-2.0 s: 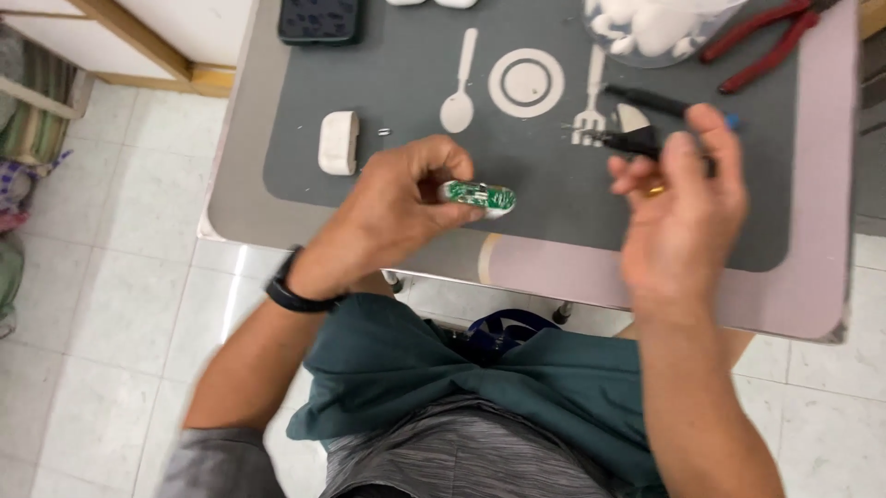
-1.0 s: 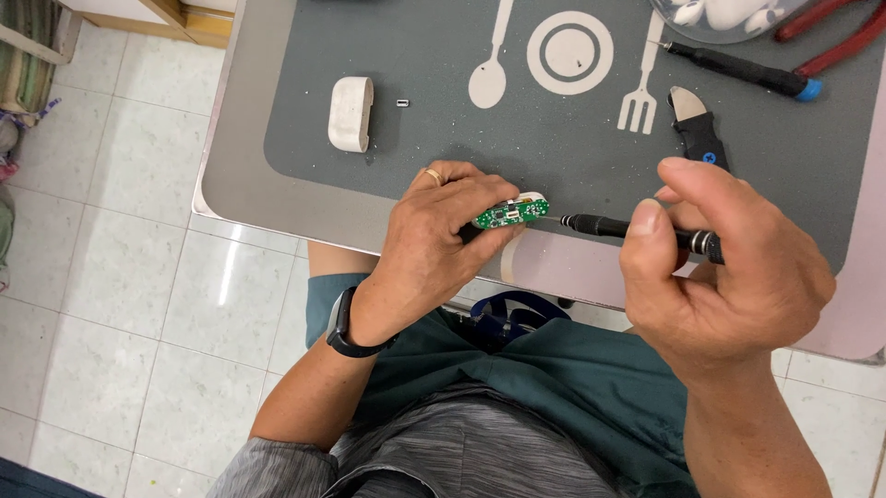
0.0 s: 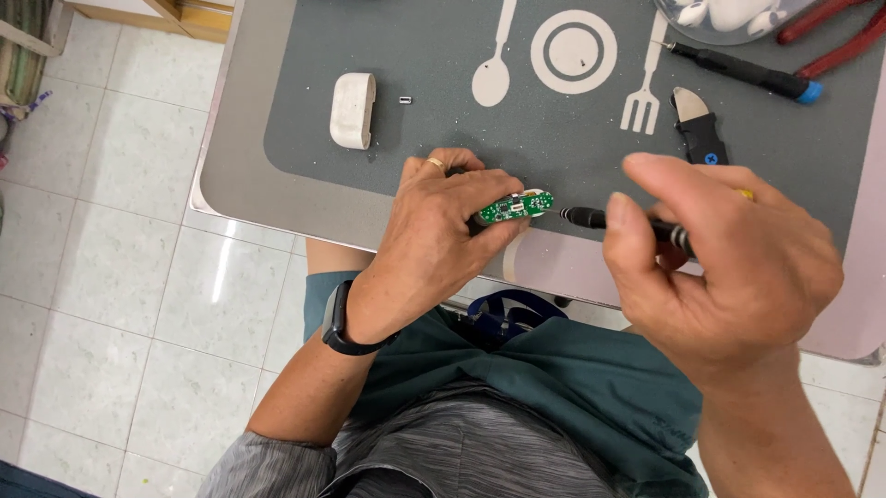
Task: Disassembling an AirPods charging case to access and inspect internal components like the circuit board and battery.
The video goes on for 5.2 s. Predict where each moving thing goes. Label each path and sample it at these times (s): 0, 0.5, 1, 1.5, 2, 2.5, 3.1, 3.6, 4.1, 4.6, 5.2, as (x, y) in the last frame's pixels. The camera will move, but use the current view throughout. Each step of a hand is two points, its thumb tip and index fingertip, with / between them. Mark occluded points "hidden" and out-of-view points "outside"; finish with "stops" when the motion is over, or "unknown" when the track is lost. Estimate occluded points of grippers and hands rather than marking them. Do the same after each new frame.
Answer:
black precision screwdriver with silver rings: (616, 223) (575, 192) (592, 188) (587, 187) (585, 169) (562, 179) (550, 200) (563, 192) (572, 185) (579, 199) (570, 194)
right hand: (638, 181)/(644, 168) (588, 168)/(544, 158) (586, 152)/(563, 168) (573, 163)/(535, 135) (557, 159)/(524, 111) (579, 163)/(505, 113) (560, 167)/(508, 140) (568, 172)/(519, 124) (561, 166)/(527, 130) (545, 173)/(525, 144) (551, 177)/(518, 128)

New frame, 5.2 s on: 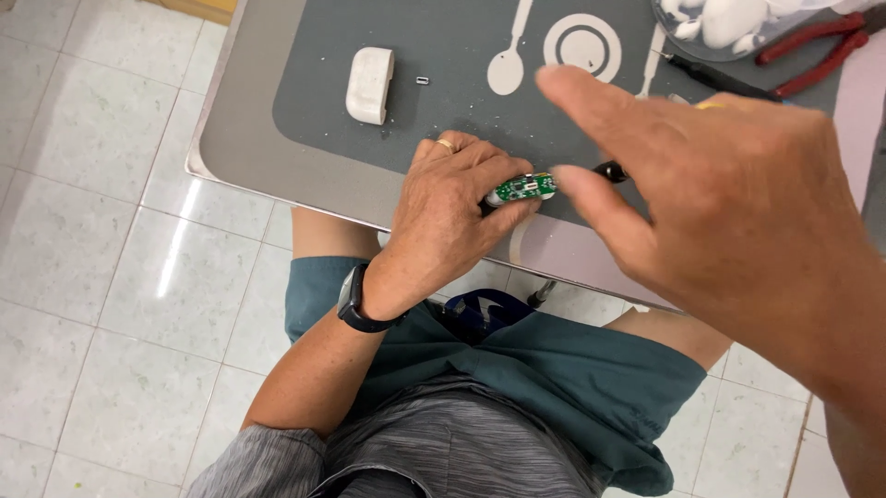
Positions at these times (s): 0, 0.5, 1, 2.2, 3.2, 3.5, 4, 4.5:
right hand: (586, 155)/(563, 105) (570, 150)/(583, 122) (616, 155)/(565, 91) (591, 184)/(548, 110) (594, 162)/(573, 118) (587, 146)/(582, 149) (593, 164)/(572, 110) (607, 169)/(571, 115)

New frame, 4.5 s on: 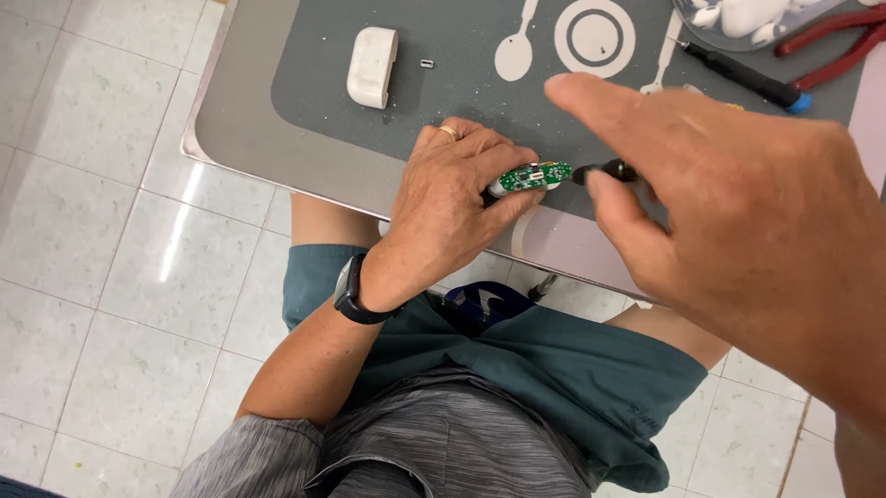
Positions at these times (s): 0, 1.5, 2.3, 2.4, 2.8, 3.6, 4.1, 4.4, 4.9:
AirPods case inner assembly with green circuit board: (533, 177) (529, 177) (533, 177) (535, 176) (534, 174) (568, 162) (568, 162) (566, 151) (580, 184)
black precision screwdriver with silver rings: (604, 172) (600, 167) (616, 162) (617, 163) (635, 154) (736, 90) (789, 90) (753, 167) (688, 212)
left hand: (540, 188)/(536, 163) (538, 189)/(531, 161) (540, 187)/(531, 166) (539, 188)/(532, 166) (539, 189)/(534, 151) (582, 122)/(584, 74) (561, 33)/(545, 47) (546, 131)/(484, 128) (547, 198)/(563, 163)
right hand: (610, 159)/(574, 102) (627, 150)/(574, 77) (651, 147)/(591, 63) (656, 159)/(583, 64) (672, 143)/(616, 50) (748, 79)/outside (788, 80)/outside (784, 147)/(864, 85) (694, 175)/(787, 114)

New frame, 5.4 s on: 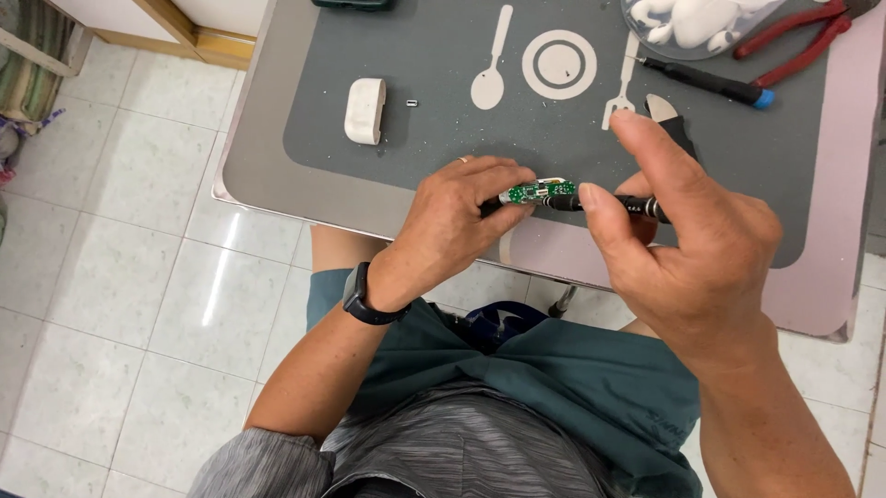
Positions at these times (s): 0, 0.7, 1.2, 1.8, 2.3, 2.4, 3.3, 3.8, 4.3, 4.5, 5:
AirPods case inner assembly with green circuit board: (537, 192) (541, 186) (501, 196) (505, 194) (500, 200) (499, 199) (507, 197) (503, 200) (514, 195) (506, 195) (504, 196)
black precision screwdriver with silver rings: (602, 203) (559, 191) (528, 182) (529, 184) (533, 169) (539, 172) (534, 177) (545, 182) (561, 159) (553, 168) (551, 177)
left hand: (528, 205)/(534, 177) (506, 196)/(524, 184) (517, 197)/(530, 193) (520, 197)/(525, 195) (518, 197)/(513, 204) (520, 198)/(516, 203) (520, 197)/(527, 183) stops
right hand: (599, 174)/(623, 131) (541, 184)/(546, 232) (532, 170)/(485, 125) (526, 173)/(489, 136) (525, 167)/(488, 122) (528, 162)/(494, 127) (536, 171)/(475, 111) (530, 171)/(471, 98) (526, 164)/(545, 113) (538, 174)/(515, 120) (549, 182)/(497, 102)

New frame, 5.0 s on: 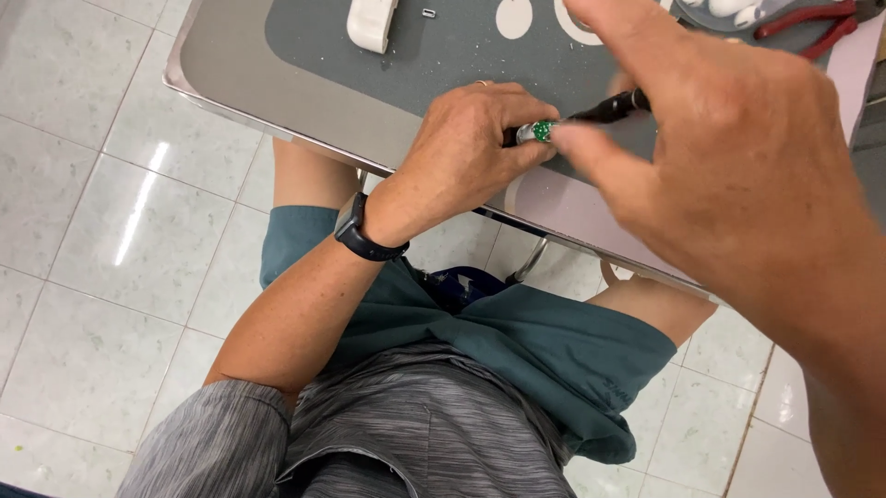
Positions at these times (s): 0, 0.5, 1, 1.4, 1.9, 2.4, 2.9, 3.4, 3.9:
AirPods case inner assembly with green circuit board: (540, 131) (538, 133) (543, 134) (551, 133) (562, 131) (570, 135) (581, 138) (592, 140) (581, 141)
black precision screwdriver with silver rings: (606, 111) (605, 116) (611, 120) (617, 115) (660, 92) (648, 180) (605, 199) stops
left hand: (545, 144)/(556, 128) (544, 145)/(553, 133) (549, 144)/(559, 136) (548, 144)/(556, 135) (558, 136)/(562, 104) (546, 142)/(561, 121) (554, 146)/(570, 132) (578, 132)/(572, 138) (563, 40)/(544, 57)
right hand: (598, 119)/(569, 8) (591, 120)/(570, 15) (602, 121)/outside (628, 110)/(585, 8) (655, 78)/outside (642, 142)/(625, 105) (591, 155)/(576, 119) (585, 146)/(568, 138) (591, 149)/(579, 152)

